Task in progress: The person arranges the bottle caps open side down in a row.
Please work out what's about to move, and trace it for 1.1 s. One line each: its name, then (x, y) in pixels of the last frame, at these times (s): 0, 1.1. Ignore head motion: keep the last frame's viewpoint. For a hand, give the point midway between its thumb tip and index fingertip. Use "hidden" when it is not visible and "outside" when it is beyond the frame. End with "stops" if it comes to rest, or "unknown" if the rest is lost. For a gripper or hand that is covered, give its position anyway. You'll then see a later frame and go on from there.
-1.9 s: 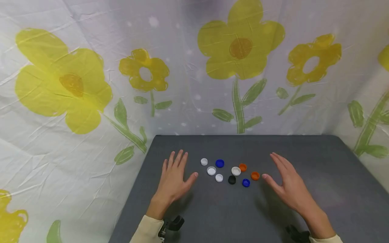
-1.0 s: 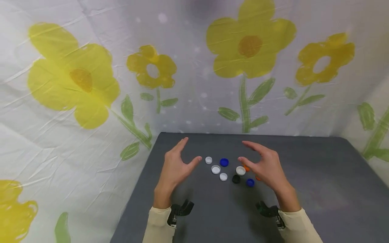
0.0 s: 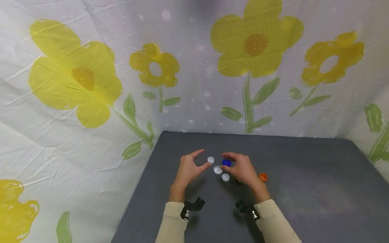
left hand: (204, 156) (211, 167)

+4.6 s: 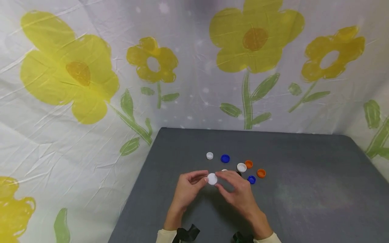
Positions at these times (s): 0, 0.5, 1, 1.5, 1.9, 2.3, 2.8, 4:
large white bottle cap: (212, 179) (211, 183) (206, 202) (206, 208) stops
left hand: (205, 176) (205, 183) (200, 202) (201, 206) (202, 197) (211, 176) (217, 168) (220, 171)
right hand: (212, 180) (211, 184) (204, 202) (204, 208) (211, 196) (222, 174) (223, 169) (222, 172)

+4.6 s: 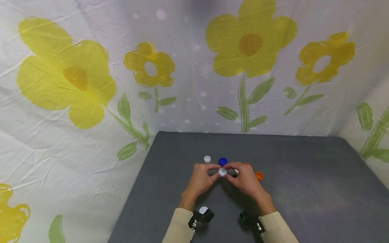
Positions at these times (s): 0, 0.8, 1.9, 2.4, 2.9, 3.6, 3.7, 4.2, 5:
white bottle cap with green logo: (222, 172) (223, 174) (221, 180) (222, 184) (222, 196) (222, 208) stops
left hand: (217, 171) (216, 173) (215, 179) (216, 181) (218, 195) (220, 206) (220, 207) (219, 207) (223, 177)
right hand: (221, 172) (221, 174) (221, 181) (221, 184) (220, 196) (221, 209) (221, 210) (222, 211) (233, 181)

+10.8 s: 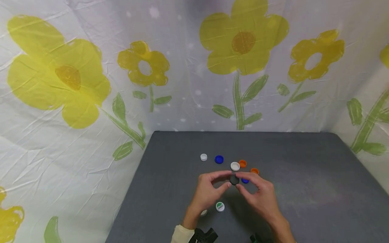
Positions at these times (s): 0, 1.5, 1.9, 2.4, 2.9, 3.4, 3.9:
black bottle cap: (235, 180) (236, 206) stops
left hand: (228, 178) (232, 204) (231, 206) (232, 194) (238, 177) stops
right hand: (232, 180) (234, 205) (234, 208) (238, 195) (242, 176) stops

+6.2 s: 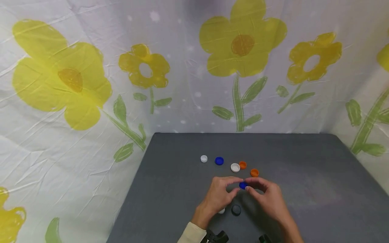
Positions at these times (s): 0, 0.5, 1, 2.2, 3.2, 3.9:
blue bottle cap: (243, 185) (241, 183) (240, 184) (253, 200) (252, 213) (253, 214)
left hand: (238, 184) (236, 181) (235, 182) (249, 198) (247, 203) (246, 168)
right hand: (241, 183) (241, 181) (238, 184) (250, 199) (251, 209) (254, 170)

